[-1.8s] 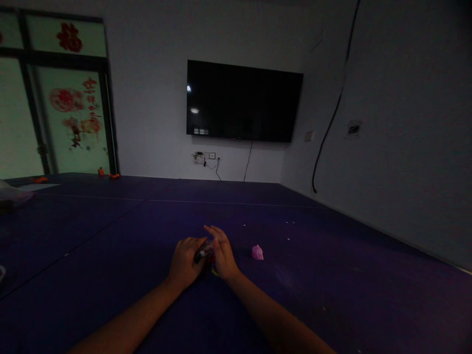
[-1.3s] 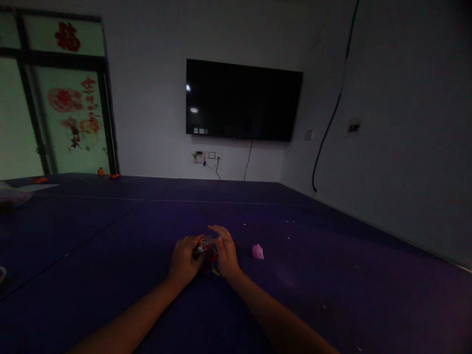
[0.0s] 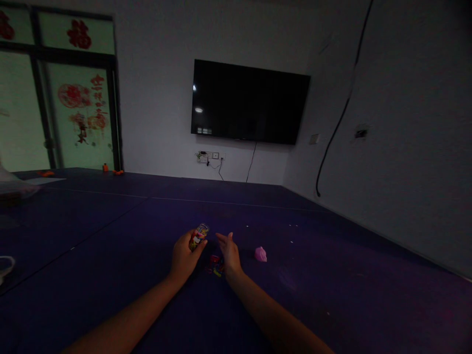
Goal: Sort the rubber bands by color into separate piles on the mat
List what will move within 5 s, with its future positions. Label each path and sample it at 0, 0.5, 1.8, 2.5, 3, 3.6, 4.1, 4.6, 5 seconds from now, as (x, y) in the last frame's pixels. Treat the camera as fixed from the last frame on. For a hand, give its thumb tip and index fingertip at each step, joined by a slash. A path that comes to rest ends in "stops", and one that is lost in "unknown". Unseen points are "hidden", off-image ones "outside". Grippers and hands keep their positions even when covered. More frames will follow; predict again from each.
small clear bottle with colorful label: (198, 237) (199, 238) (201, 239) (211, 250) (212, 252) (214, 253) (213, 253) (212, 251) (209, 248)
bunch of colorful rubber bands: (215, 265) (215, 265) hidden (222, 257) (225, 259) (223, 260) (224, 260) (222, 259) (220, 256)
left hand: (204, 240)/(200, 233) (205, 240)/(200, 233) (206, 242)/(201, 234) (206, 256)/(212, 242) (206, 259)/(211, 244) (209, 259)/(213, 248) (210, 259)/(213, 246) (208, 258)/(213, 246) (209, 254)/(211, 241)
right hand: (232, 233)/(214, 235) (217, 243)/(210, 246) (212, 255)/(213, 260) (225, 233)/(225, 248) (232, 231)/(230, 246) (226, 232)/(225, 245) (232, 231)/(226, 244) (230, 233)/(222, 241) (228, 235)/(219, 237)

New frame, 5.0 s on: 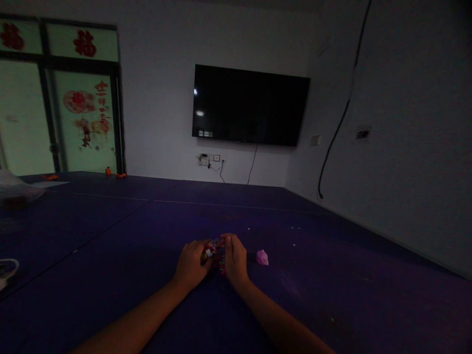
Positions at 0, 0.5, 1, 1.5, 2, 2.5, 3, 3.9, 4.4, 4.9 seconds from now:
small clear bottle with colorful label: (210, 251) (197, 239) (190, 237) (193, 237) (196, 237) (198, 240) (213, 254) (217, 258) stops
bunch of colorful rubber bands: (221, 260) (215, 269) (214, 268) (213, 266) (218, 263) (223, 259) (229, 255) (227, 253) (225, 249) (227, 253)
left hand: (210, 257)/(212, 244) (205, 241)/(201, 237) (199, 237)/(195, 237) (202, 238)/(197, 240) (205, 240)/(199, 239) (206, 242)/(201, 242) (211, 260)/(215, 245) (215, 266)/(218, 251) stops
right hand: (229, 238)/(220, 240) (225, 237)/(216, 243) (194, 273)/(194, 265) (215, 251)/(204, 249) (201, 276)/(209, 266) (208, 262)/(211, 268) (235, 231)/(234, 248) (236, 231)/(230, 246) (228, 233)/(224, 239) (233, 229)/(226, 232)

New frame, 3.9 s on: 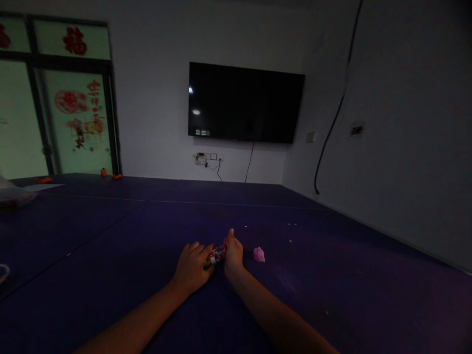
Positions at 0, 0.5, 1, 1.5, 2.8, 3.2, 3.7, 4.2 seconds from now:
small clear bottle with colorful label: (215, 257) (213, 255) (213, 256) (214, 257) (207, 248) (199, 242) (201, 246) (207, 252)
bunch of colorful rubber bands: (224, 251) (221, 247) (224, 251) (222, 252) (213, 264) stops
left hand: (212, 264)/(215, 249) (210, 261)/(212, 248) (210, 262)/(212, 249) (213, 262)/(213, 249) (214, 255)/(211, 242) (209, 245)/(205, 241) (211, 247)/(208, 240) (215, 255)/(211, 251)
right hand: (233, 228)/(227, 244) (225, 231)/(221, 237) (229, 227)/(223, 230) (231, 226)/(224, 221) (236, 209)/(222, 198) (224, 217)/(209, 222) (215, 226)/(202, 232) (207, 235)/(198, 227)

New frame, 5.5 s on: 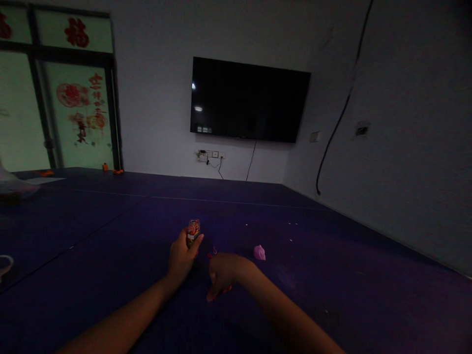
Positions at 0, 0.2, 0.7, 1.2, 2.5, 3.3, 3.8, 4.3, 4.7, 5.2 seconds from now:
small clear bottle with colorful label: (192, 233) (193, 233) (193, 233) (194, 233) (195, 234) (201, 238) (203, 243) (198, 235) stops
bunch of colorful rubber bands: (213, 255) (213, 255) (219, 266) (217, 265) (211, 261) (217, 236) (216, 230) (202, 229) stops
left hand: (202, 236)/(196, 234) (202, 235)/(196, 234) (202, 235)/(196, 234) (202, 236)/(196, 233) (203, 237)/(198, 234) (208, 243)/(204, 235) (211, 246)/(206, 237) (206, 240)/(202, 233) stops
right hand: (210, 305)/(224, 296) (219, 273)/(224, 268) (212, 268)/(207, 265) (225, 283)/(210, 264) (207, 274)/(204, 268) (221, 241)/(213, 240) (212, 230)/(211, 223) (227, 241)/(217, 241) (214, 272)/(206, 267) (209, 279)/(202, 278)

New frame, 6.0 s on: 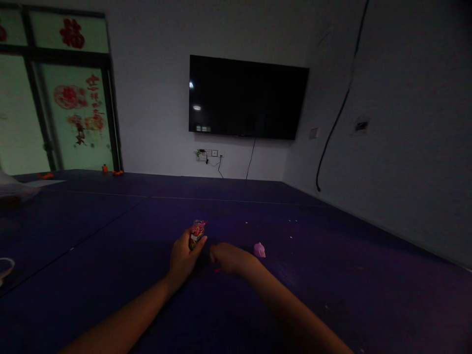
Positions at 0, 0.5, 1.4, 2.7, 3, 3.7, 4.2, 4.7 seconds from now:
small clear bottle with colorful label: (197, 233) (197, 234) (202, 238) (200, 237) (200, 236) (200, 237) (202, 240) (203, 241)
bunch of colorful rubber bands: (199, 227) (199, 228) (205, 232) (202, 230) (203, 229) (203, 230) (206, 233) (206, 234)
left hand: (205, 236)/(200, 233) (205, 238)/(200, 232) (209, 242)/(205, 235) (207, 240)/(203, 234) (208, 240)/(203, 234) (209, 241)/(204, 234) (210, 244)/(208, 236) (211, 246)/(208, 236)
right hand: (221, 268)/(212, 265) (223, 275)/(214, 269) (229, 239)/(218, 239) (224, 266)/(220, 262) (221, 287)/(221, 286) (218, 251)/(213, 254) (212, 230)/(211, 231) (208, 230)/(207, 237)

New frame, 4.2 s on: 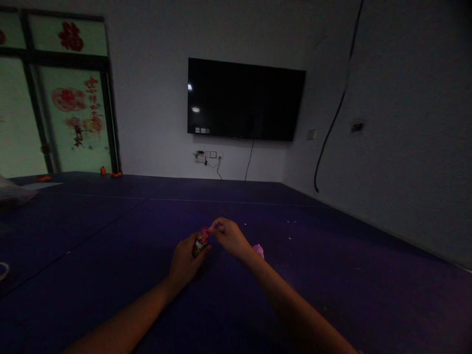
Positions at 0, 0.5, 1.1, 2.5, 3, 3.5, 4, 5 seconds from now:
small clear bottle with colorful label: (201, 242) (202, 243) (199, 243) (201, 243) (204, 246) (203, 242) (204, 245) (208, 250)
pink bottle cap with loop: (259, 251) (259, 251) (259, 251) (259, 251) (259, 251) (259, 251) (224, 230) (217, 240)
left hand: (209, 246)/(206, 237) (210, 248)/(206, 238) (209, 246)/(205, 238) (209, 247)/(205, 237) (211, 251)/(207, 240) (210, 247)/(204, 236) (211, 249)/(206, 237) (214, 255)/(210, 240)
right hand: (210, 232)/(209, 233) (207, 231)/(206, 239) (203, 227)/(203, 241) (223, 214)/(205, 233) (208, 228)/(200, 231) (247, 244)/(249, 238) (226, 237)/(217, 226) (217, 224)/(225, 244)

